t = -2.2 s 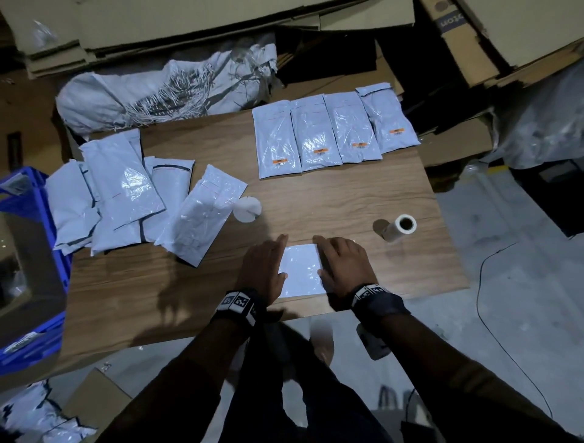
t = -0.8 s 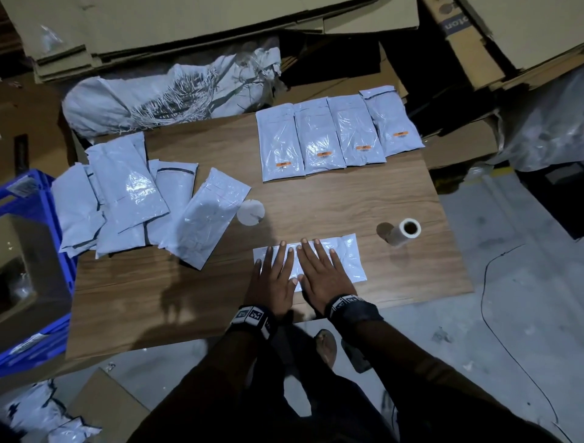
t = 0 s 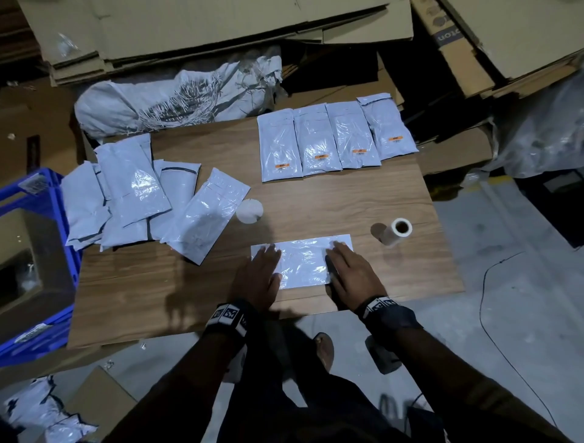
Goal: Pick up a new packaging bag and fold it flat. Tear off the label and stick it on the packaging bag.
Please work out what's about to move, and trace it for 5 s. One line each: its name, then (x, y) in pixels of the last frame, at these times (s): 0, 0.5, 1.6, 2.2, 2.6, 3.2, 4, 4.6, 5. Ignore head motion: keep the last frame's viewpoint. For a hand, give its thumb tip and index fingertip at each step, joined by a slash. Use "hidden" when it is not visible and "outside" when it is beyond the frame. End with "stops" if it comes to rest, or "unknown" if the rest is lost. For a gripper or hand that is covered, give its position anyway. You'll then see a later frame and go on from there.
white plastic packaging bag: (303, 263) (306, 261) (298, 240) (298, 236) stops
white label roll: (396, 231) (396, 231) (396, 231) (393, 232) (382, 232) (366, 234) (358, 231) stops
left hand: (278, 276)/(278, 255) (276, 300)/(276, 278) (285, 289)/(291, 265) (330, 273)/(334, 258) (360, 257)/(357, 224) (363, 243)/(364, 229) (351, 226)/(358, 219) (357, 238)/(351, 226) (363, 239)/(360, 219)
right hand: (333, 277)/(329, 252) (343, 298)/(333, 278) (326, 285)/(314, 265) (394, 242)/(388, 221) (393, 224)/(390, 225) (381, 228)/(382, 210) (371, 225)/(380, 211) (375, 231)/(373, 224) (375, 240)/(377, 238)

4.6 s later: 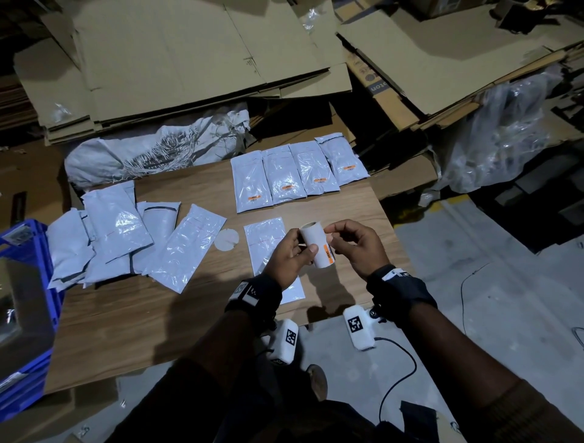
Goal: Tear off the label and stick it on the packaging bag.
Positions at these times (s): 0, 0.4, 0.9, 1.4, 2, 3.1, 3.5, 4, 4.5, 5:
white label roll: (318, 245) (314, 241) (315, 241) (315, 239) (315, 240) (318, 240) (334, 243) (359, 257) stops
small orange and white label: hidden hidden hidden hidden hidden (339, 243) (381, 244) (387, 255) (360, 250) (302, 263)
left hand: (315, 246)/(311, 238) (319, 245)/(315, 229) (320, 247)/(315, 231) (318, 245)/(312, 231) (316, 246)/(310, 231) (320, 245)/(312, 230) (335, 255)/(330, 237) (363, 269)/(362, 251) (329, 252)/(333, 239) (299, 262)/(298, 253)
right hand: (330, 239)/(327, 233) (330, 246)/(331, 244) (330, 245)/(332, 250) (331, 244)/(332, 251) (328, 245)/(330, 249) (346, 243)/(345, 246) (384, 244)/(386, 252) (395, 261)/(394, 261) (364, 260)/(365, 255) (304, 267)/(309, 261)

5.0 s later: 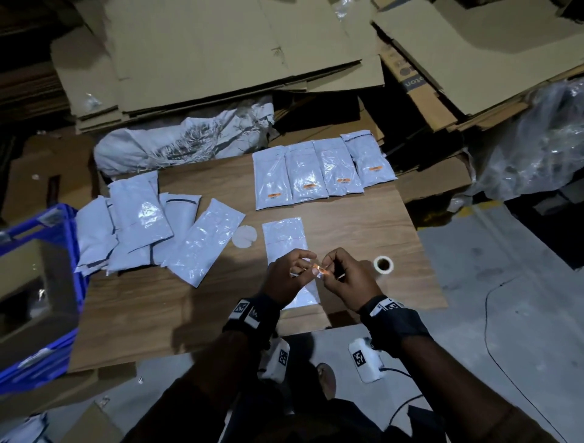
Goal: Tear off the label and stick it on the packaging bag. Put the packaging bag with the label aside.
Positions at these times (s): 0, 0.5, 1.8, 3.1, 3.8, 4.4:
white plastic packaging bag: (288, 254) (288, 254) (288, 254) (286, 259) (265, 202) (270, 173)
small orange and white label: (319, 270) (293, 280) (296, 288) (292, 288) (271, 223) (276, 192)
left hand: (317, 269)/(317, 259) (288, 281)/(289, 279) (287, 292)/(287, 292) (281, 285)/(271, 278) (249, 226)/(248, 211) (251, 194)/(260, 184)
right hand: (322, 274)/(327, 269) (305, 281)/(304, 278) (299, 290)/(306, 282) (300, 277)/(308, 276) (279, 215)/(284, 205) (285, 194)/(286, 188)

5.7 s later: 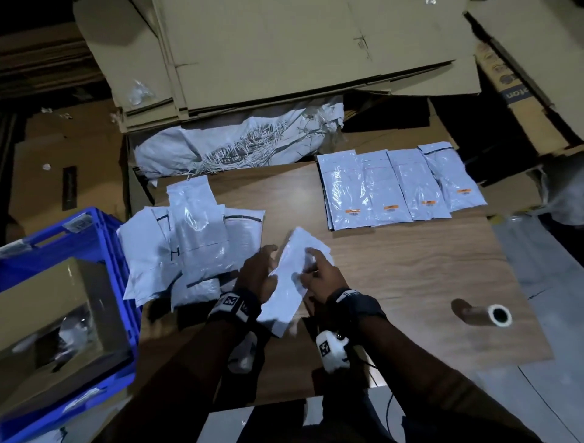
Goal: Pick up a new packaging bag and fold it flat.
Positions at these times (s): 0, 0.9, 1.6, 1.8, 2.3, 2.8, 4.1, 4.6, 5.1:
white plastic packaging bag: (292, 279) (351, 323) (349, 327) (347, 327) (345, 328) (349, 331) (376, 333) (377, 330) (371, 330)
left hand: (274, 276)/(276, 251) (326, 354)/(324, 327) (334, 325)/(324, 298) (331, 326)/(322, 298) (328, 326)/(323, 298) (316, 338)/(310, 312) (339, 374)/(335, 348) (354, 335)/(352, 301) (345, 346)/(341, 309)
right hand: (299, 274)/(306, 250) (396, 339)/(392, 327) (342, 323)/(340, 294) (341, 326)/(340, 298) (347, 324)/(353, 294) (385, 332)/(385, 295) (417, 356)/(412, 348) (375, 334)/(367, 303) (378, 339)/(380, 306)

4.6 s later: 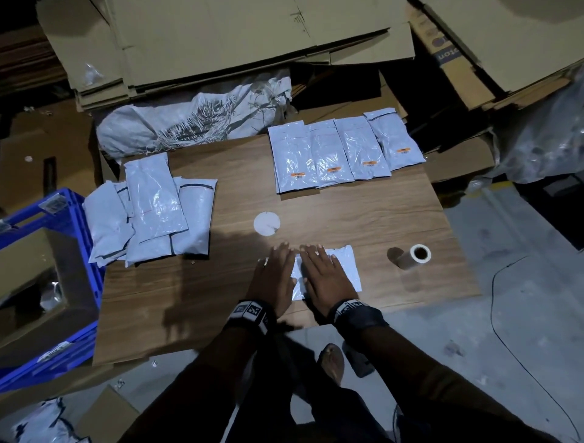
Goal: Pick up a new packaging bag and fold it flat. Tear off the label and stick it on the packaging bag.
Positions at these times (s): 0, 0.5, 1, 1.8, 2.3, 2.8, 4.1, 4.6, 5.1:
white plastic packaging bag: (307, 272) (303, 274) (303, 275) (317, 256) (321, 251) stops
white label roll: (415, 256) (415, 256) (415, 256) (415, 256) (412, 258) (405, 251) (379, 234) stops
left hand: (292, 282)/(291, 252) (287, 293)/(284, 261) (273, 297)/(270, 269) (309, 304)/(300, 283) (341, 283)/(338, 270) (393, 266)/(391, 235) (380, 221)/(378, 222) (388, 222)/(376, 231) (380, 222)/(372, 234)
right hand: (308, 277)/(304, 253) (316, 285)/(319, 256) (338, 289)/(332, 273) (339, 287)/(335, 274) (414, 272)/(407, 241) (405, 246)/(406, 235) (393, 231)/(396, 229) (394, 236)/(399, 239) (398, 235)/(397, 235)

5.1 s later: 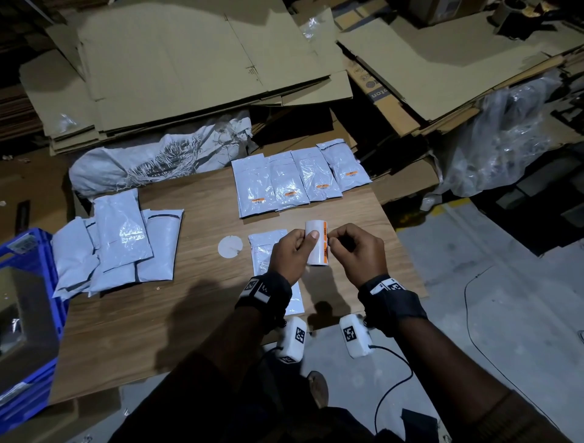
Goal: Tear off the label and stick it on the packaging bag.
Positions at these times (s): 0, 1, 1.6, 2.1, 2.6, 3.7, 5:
white label roll: (317, 242) (319, 245) (334, 250) (352, 256) stops
small orange and white label: hidden (328, 230) (370, 218) (389, 242) (382, 249) (316, 256) (291, 270)
left hand: (316, 232)/(315, 244) (319, 235)/(318, 242) (333, 244)/(332, 237) (352, 258)/(352, 251) (355, 262)/(358, 251) (292, 246)/(297, 243) (284, 262)/(292, 254)
right hand: (333, 242)/(333, 242) (335, 242)/(338, 244) (377, 225)/(379, 226) (398, 245)/(399, 251) (389, 254)/(389, 256) (313, 260)/(315, 250) (298, 275)/(298, 240)

